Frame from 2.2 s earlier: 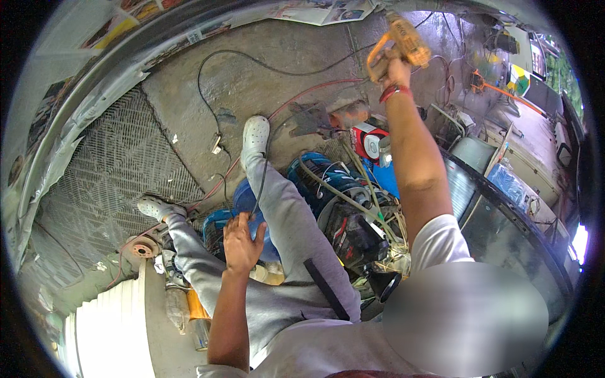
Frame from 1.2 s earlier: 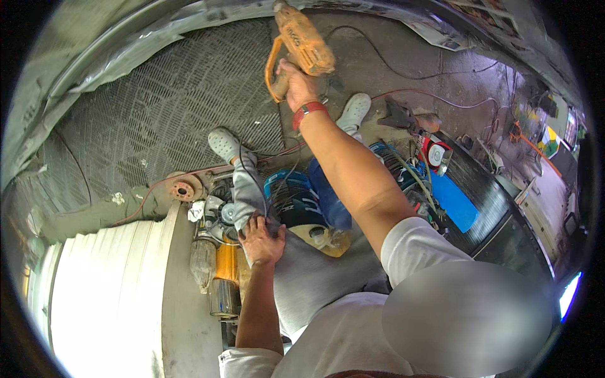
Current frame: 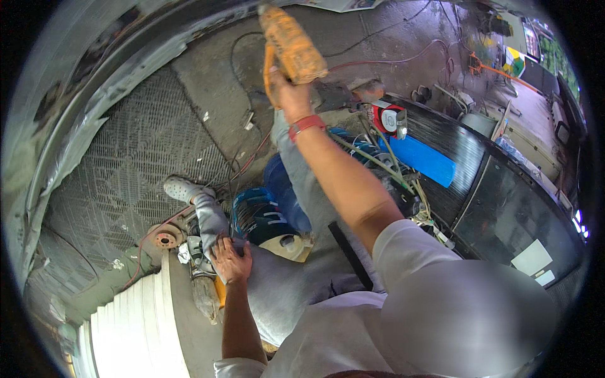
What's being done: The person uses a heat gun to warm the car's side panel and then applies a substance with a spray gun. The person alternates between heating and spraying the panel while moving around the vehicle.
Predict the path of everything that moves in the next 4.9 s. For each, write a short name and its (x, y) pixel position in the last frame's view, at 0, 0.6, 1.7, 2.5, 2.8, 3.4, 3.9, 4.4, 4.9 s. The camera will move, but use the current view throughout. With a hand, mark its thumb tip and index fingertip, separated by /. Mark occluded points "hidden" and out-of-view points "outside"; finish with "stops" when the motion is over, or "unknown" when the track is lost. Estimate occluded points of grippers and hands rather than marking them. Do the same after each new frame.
orange corded heat gun: (291, 47) (430, 21) (92, 177) (81, 164) (207, 65) (406, 14) (427, 20) (250, 60) (93, 173)
left hand: (244, 244)/(228, 239) (323, 161)/(309, 155) (235, 261)/(221, 257) (233, 261)/(218, 257) (243, 254)/(224, 251) (302, 184)/(282, 180) (321, 176)/(306, 169) (252, 251)/(236, 249) (231, 258)/(216, 254)
right hand: (272, 68)/(282, 59) (413, 23)/(415, 21) (101, 207)/(103, 192) (89, 197)/(91, 178) (193, 108)/(205, 92) (390, 24)/(393, 22) (409, 19)/(410, 20) (235, 85)/(247, 73) (100, 200)/(103, 177)

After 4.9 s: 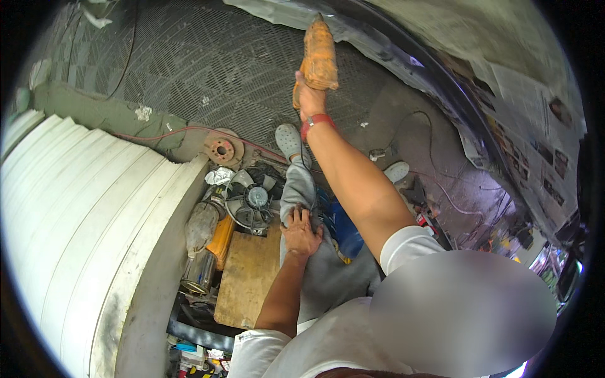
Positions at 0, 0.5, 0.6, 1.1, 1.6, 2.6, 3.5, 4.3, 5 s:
orange corded heat gun: (319, 56) (243, 18) (281, 27) (452, 148) (491, 192) (464, 140) hidden hidden hidden
left hand: (320, 227)/(306, 213) (312, 222)/(297, 205) (313, 222)/(299, 205) (332, 228)/(323, 215) (414, 222)/(408, 214) (329, 191)/(316, 186) (87, 136)/(93, 118) (63, 163)/(74, 159) (56, 180)/(65, 181)
right hand: (294, 72)/(310, 66) (226, 44)/(233, 40) (259, 48)/(263, 48) (436, 151)/(437, 150) (481, 191)/(482, 191) (445, 147)/(449, 143) (64, 43)/(77, 31) unknown

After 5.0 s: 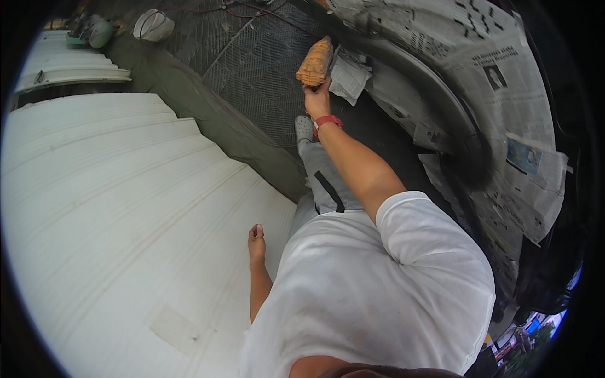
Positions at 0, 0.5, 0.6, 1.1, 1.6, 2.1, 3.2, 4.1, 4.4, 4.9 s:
orange corded heat gun: (316, 62) (271, 33) (263, 29) outside (252, 15) (319, 70) (302, 41) (462, 169) (474, 184) (363, 70)
left hand: (259, 226)/(259, 227) (229, 183)/(228, 187) (222, 169)/(221, 172) (194, 121)/(194, 123) (182, 120)/(183, 120) (95, 71)/(106, 73) outside (187, 142)/(187, 138) (195, 145)/(195, 140) (186, 157)/(187, 151)
right hand: (306, 85)/(320, 75) (265, 51)/(277, 41) (257, 47)/(268, 37) (246, 15)/(257, 3) (253, 29)/(264, 19) (301, 65)/(312, 71) (283, 48)/(299, 50) (444, 163)/(445, 166) (458, 173)/(459, 177) (352, 90)/(371, 84)

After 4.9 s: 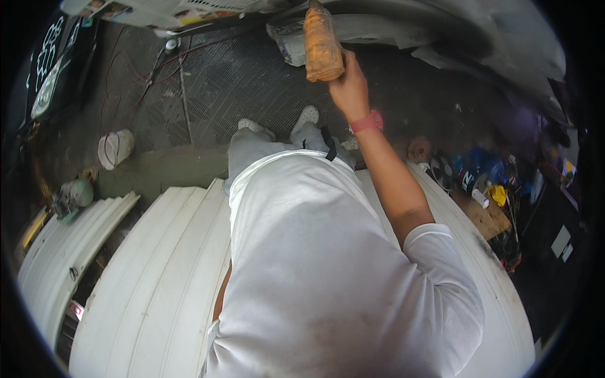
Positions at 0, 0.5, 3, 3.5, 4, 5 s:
orange corded heat gun: (321, 43) (271, 61) (290, 55) (364, 52) (472, 82) (483, 99)
left hand: (244, 222)/(240, 216) (236, 262)/(232, 257) unknown
right hand: (329, 70)/(340, 51) (281, 76)/(287, 59) (270, 63)/(284, 58) (343, 59)/(354, 55) (459, 66)/(457, 63) (482, 92)/(477, 91)

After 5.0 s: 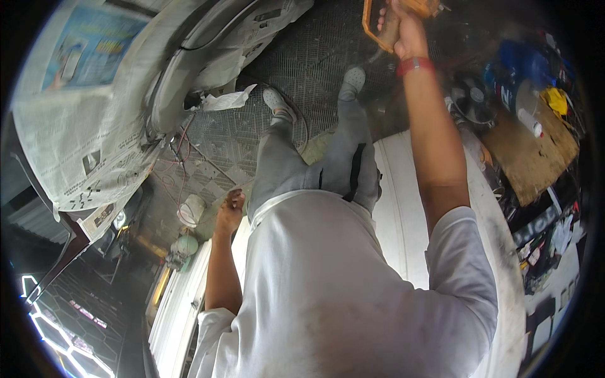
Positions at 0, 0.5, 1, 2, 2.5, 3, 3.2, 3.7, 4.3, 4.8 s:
orange corded heat gun: (406, 9) (404, 1) (389, 16) (304, 51) (241, 100) (225, 147) (216, 149) (331, 74) (219, 147) (182, 189)
left hand: (241, 194)/(236, 190) (279, 185)/(270, 176) (288, 179)/(279, 170) unknown
right hand: outside/(387, 3) outside (374, 20)/(370, 20) (306, 47)/(318, 33) (268, 89)/(251, 90) (242, 139)/(230, 134) (238, 155)/(227, 143) (314, 105)/(325, 91) (237, 170)/(231, 155) (210, 203)/(192, 189)

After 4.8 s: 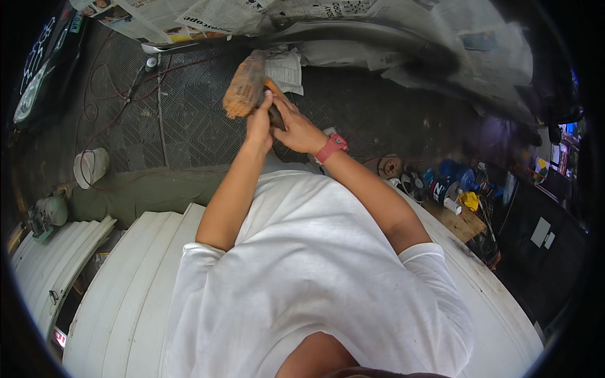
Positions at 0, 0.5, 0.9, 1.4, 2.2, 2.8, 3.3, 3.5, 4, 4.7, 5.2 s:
orange corded heat gun: (246, 86) (305, 67) (421, 70) (263, 78) (178, 94) (192, 92) (132, 87) (132, 90) (175, 91) (181, 95) (279, 80)
left hand: (272, 93)/(274, 94) (329, 88)/(325, 87) (423, 98)/(418, 94) (289, 86)/(287, 88) (193, 96)/(191, 100) (200, 101)/(198, 101) (142, 86)/(147, 85) (141, 84)/(147, 83) (187, 95)/(187, 97) (196, 99)/(189, 103) (289, 96)/(279, 91)
right hand: (277, 127)/(275, 96) (389, 188)/(394, 180) (404, 189)/(406, 183) (414, 154)/(416, 147) (390, 179)/(390, 170) (384, 168)/(386, 156) (383, 167)/(386, 156) (382, 167)/(385, 155) (385, 176)/(388, 166) (379, 173)/(381, 163) (389, 172)/(390, 162)

